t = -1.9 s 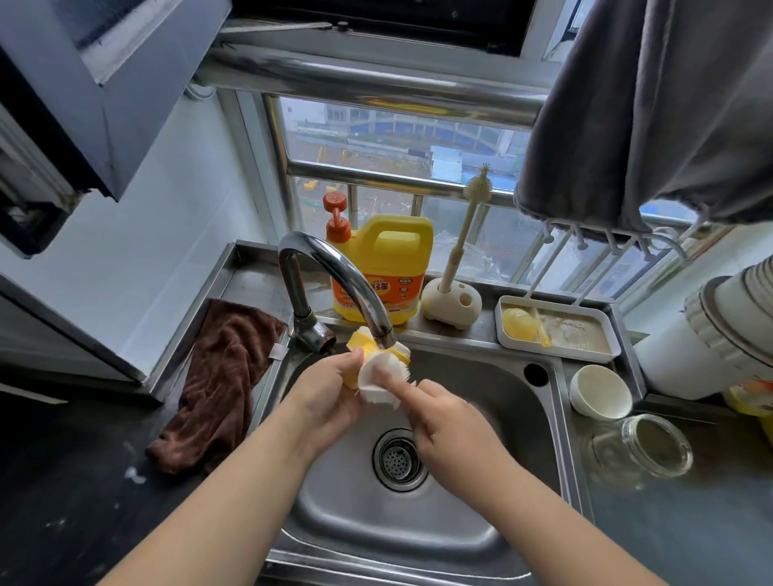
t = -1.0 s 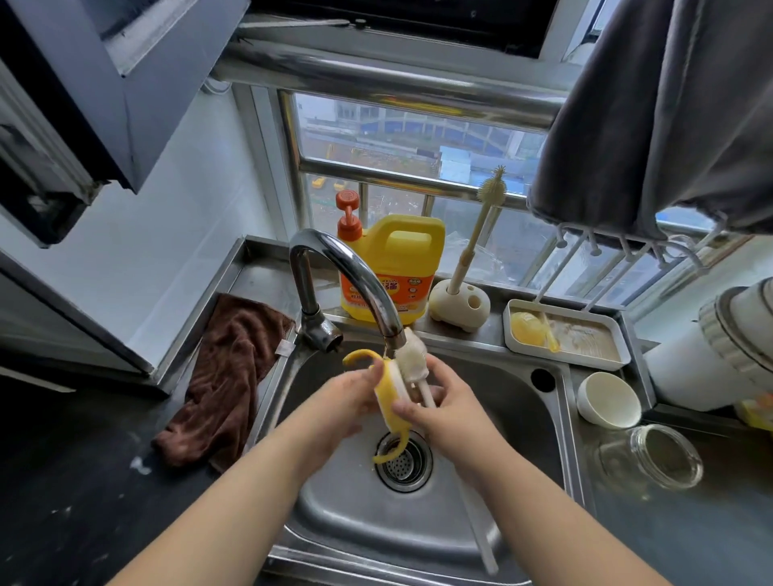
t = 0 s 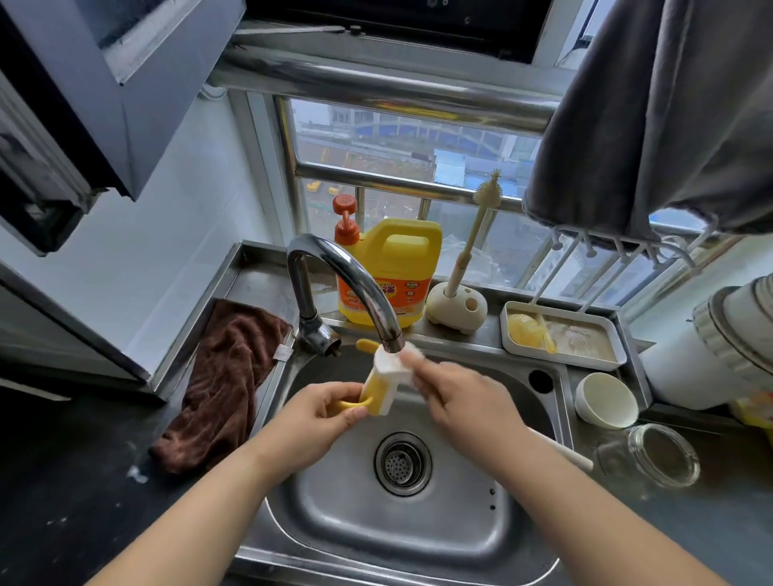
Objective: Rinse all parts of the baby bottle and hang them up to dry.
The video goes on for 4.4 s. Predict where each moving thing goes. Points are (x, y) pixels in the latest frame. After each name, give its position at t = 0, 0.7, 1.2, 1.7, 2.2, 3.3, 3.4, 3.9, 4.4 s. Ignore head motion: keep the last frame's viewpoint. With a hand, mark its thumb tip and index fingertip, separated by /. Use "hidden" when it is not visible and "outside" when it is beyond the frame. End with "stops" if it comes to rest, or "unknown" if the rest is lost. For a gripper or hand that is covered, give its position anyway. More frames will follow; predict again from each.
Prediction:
yellow and white bottle collar with handles: (376, 389) (401, 388) (395, 371) (400, 386) (383, 369) (394, 408) (397, 405) (390, 414) (379, 377)
white long-handled bottle brush: (397, 366) (413, 371) (425, 374) (412, 370) (422, 389) (405, 386) (396, 379) (403, 376) (399, 373)
left hand: (370, 407)/(385, 393) (396, 377)/(417, 376) (387, 365)/(413, 365) (369, 351)/(390, 361) (343, 337)/(361, 356) (365, 359)/(388, 374) (386, 385)/(404, 391) (385, 386)/(393, 387) (368, 359)/(387, 359)
right hand: (413, 371)/(394, 335) (433, 386)/(412, 340) (440, 391)/(425, 345) (431, 398)/(414, 354) (440, 412)/(421, 366) (398, 413)/(395, 352) (400, 408)/(388, 351) (412, 393)/(401, 356) (406, 385)/(392, 346)

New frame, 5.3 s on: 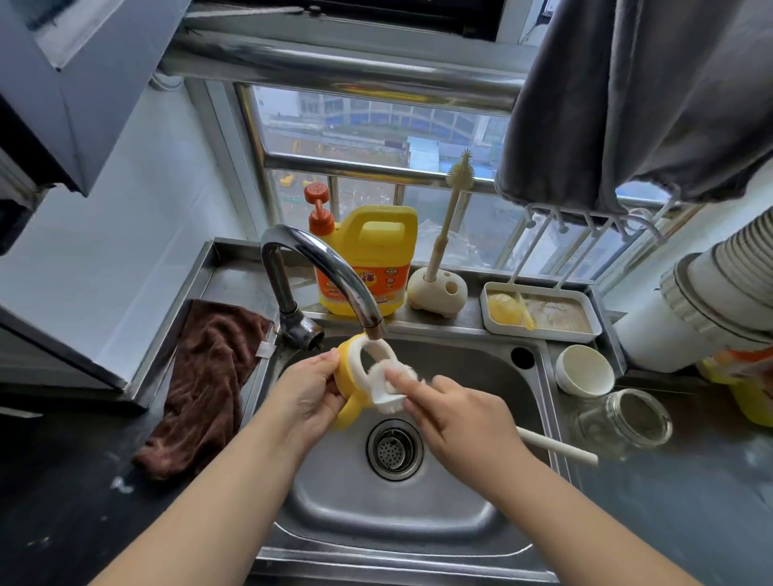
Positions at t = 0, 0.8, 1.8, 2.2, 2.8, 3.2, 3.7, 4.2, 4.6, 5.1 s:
yellow and white bottle collar with handles: (359, 370) (379, 373) (383, 366) (378, 382) (375, 381) (378, 379) (364, 397) (374, 375) (371, 381) (367, 369)
white long-handled bottle brush: (391, 385) (401, 344) (405, 363) (400, 352) (393, 354) (408, 350) (380, 363) (404, 350) (395, 355) (400, 348)
left hand: (341, 350)/(359, 350) (397, 374)/(395, 334) (368, 351)/(389, 344) (371, 362)/(378, 349) (374, 389)/(380, 358) (372, 425)/(373, 379) (368, 382)/(367, 379) (367, 394)/(379, 389) (368, 356)/(377, 372) (349, 363)/(360, 369)
right hand: (405, 399)/(387, 374) (410, 362)/(398, 320) (414, 374)/(395, 336) (415, 364)/(399, 326) (408, 362)/(390, 332) (422, 355)/(405, 330) (396, 375)/(376, 346) (416, 362)/(400, 333) (410, 369)/(390, 338) (415, 355)/(396, 327)

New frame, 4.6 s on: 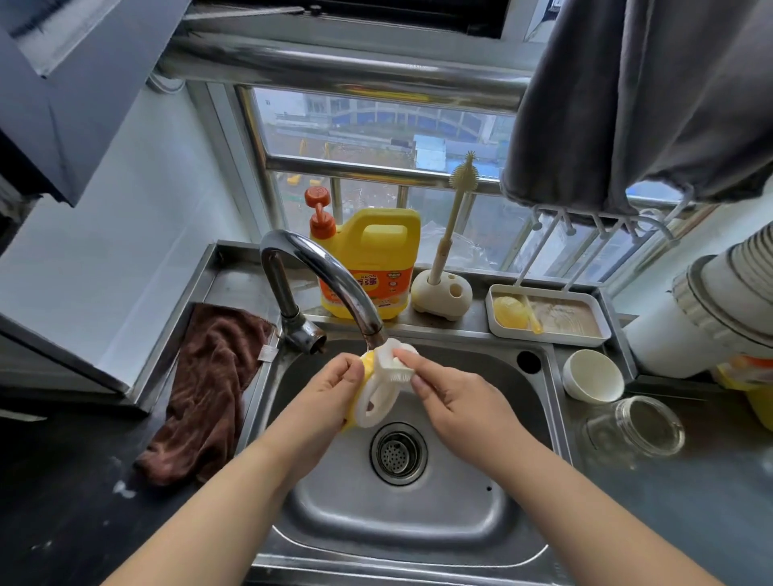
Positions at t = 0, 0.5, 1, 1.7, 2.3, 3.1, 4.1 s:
yellow and white bottle collar with handles: (372, 389) (367, 377) (347, 392) (341, 372) (359, 385) (376, 408) (360, 373)
white long-handled bottle brush: (396, 362) (402, 355) (391, 369) (390, 382) (384, 373) (377, 352) (402, 364)
left hand: (369, 363)/(378, 380) (350, 370)/(361, 377) (323, 348)/(353, 359) (306, 349)/(336, 361) (354, 363)/(371, 362) (384, 388)/(393, 389) (343, 361)/(363, 354)
right hand: (412, 376)/(391, 345) (417, 362)/(398, 333) (405, 377)/(385, 351) (405, 393)/(384, 361) (398, 386)/(380, 351) (394, 362)/(376, 330) (417, 376)/(398, 349)

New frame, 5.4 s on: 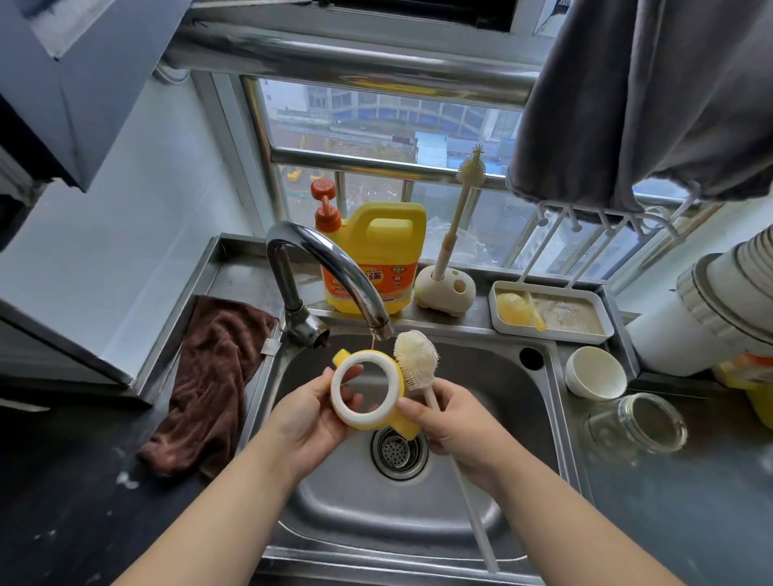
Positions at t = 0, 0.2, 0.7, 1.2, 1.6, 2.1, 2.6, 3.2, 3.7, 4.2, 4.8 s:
yellow and white bottle collar with handles: (367, 389) (381, 392) (431, 391) (549, 270) (563, 219) (552, 233) stops
white long-handled bottle brush: (418, 364) (427, 363) (473, 373) (596, 254) (605, 208) (594, 225) (619, 255) (714, 469) (605, 425) (429, 391) (439, 350)
clear baby bottle: (635, 426) (635, 426) (635, 426) (635, 426) (635, 426) (635, 426) (635, 426) (639, 430) (534, 439) (382, 393) (376, 358)
left hand: (335, 365)/(365, 370) (348, 366)/(373, 383) (418, 403)/(407, 381) (538, 284)/(527, 270) (558, 228)/(536, 220) (544, 248)/(528, 257) (545, 296)/(535, 290) (639, 449)/(639, 424) (543, 410)/(518, 415) (373, 404)/(367, 381) (379, 377)/(362, 347)
right hand: (395, 402)/(394, 395) (410, 396)/(408, 399) (446, 404)/(458, 402) (575, 275)/(581, 265) (592, 225)/(593, 229) (589, 245)/(584, 242) (616, 278)/(607, 274) (726, 499)/(723, 465) (575, 449)/(588, 449) (392, 397)/(396, 411) (445, 361)/(435, 378)

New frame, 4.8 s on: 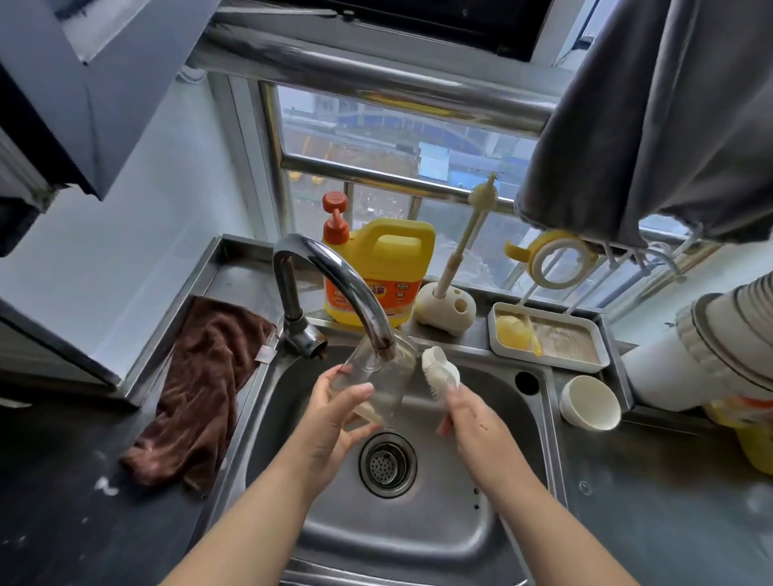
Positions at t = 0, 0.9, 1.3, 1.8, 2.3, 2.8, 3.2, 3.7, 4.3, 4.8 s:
white long-handled bottle brush: (441, 373) (413, 364) (394, 382) (406, 408) (401, 392) (404, 364) (410, 358) (383, 375) (403, 375) (388, 392)
clear baby bottle: (376, 377) (379, 388) (365, 382) (358, 394) (368, 393) (380, 398) (385, 391) (372, 388) (373, 397) (371, 398)
left hand: (379, 398)/(362, 364) (386, 420)/(363, 352) (385, 415)/(353, 344) (389, 421)/(338, 335) (390, 441)/(369, 356) (398, 448)/(380, 354) (402, 437)/(385, 346) (395, 432)/(379, 344) (394, 447)/(382, 353) (393, 449)/(378, 359)
right hand: (446, 385)/(435, 402) (426, 374)/(411, 348) (408, 386)/(391, 359) (418, 415)/(397, 392) (414, 398)/(394, 367) (414, 373)/(397, 346) (422, 372)/(406, 341) (403, 391)/(379, 357) (413, 374)/(404, 369) (396, 399)/(393, 396)

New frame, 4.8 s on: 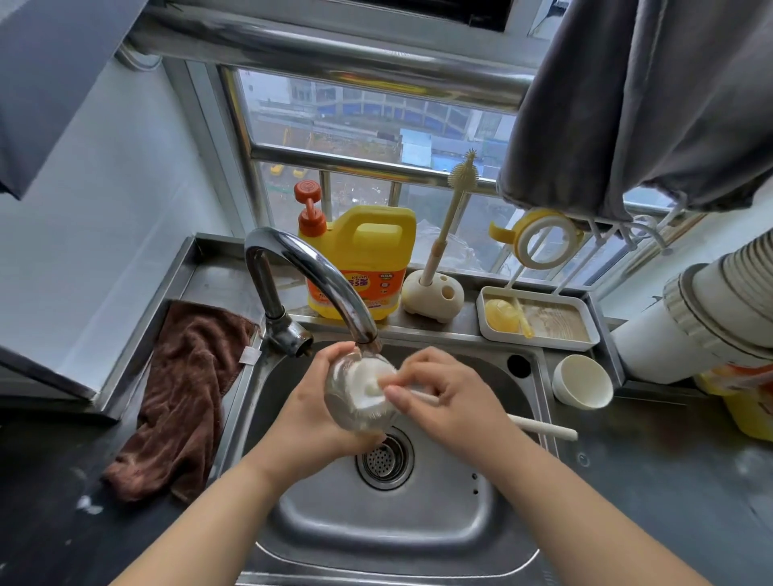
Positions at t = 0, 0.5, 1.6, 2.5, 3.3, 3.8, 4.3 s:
white long-handled bottle brush: (374, 387) (416, 384) (385, 404) (404, 361) (403, 342) (397, 362) (372, 365)
clear baby bottle: (359, 394) (366, 385) (350, 395) (348, 369) (365, 385) (357, 381) (358, 388)
left hand: (384, 445)/(363, 353) (389, 432)/(368, 343) (371, 417)/(353, 339) (364, 413)/(336, 337) (385, 440)/(355, 344) (368, 407)/(342, 348) (375, 426)/(363, 351)
right hand: (383, 394)/(381, 390) (422, 385)/(418, 384) (397, 410)/(380, 389) (415, 366)/(401, 348) (386, 375)/(387, 341) (386, 375)/(386, 344) (383, 379)/(363, 353)

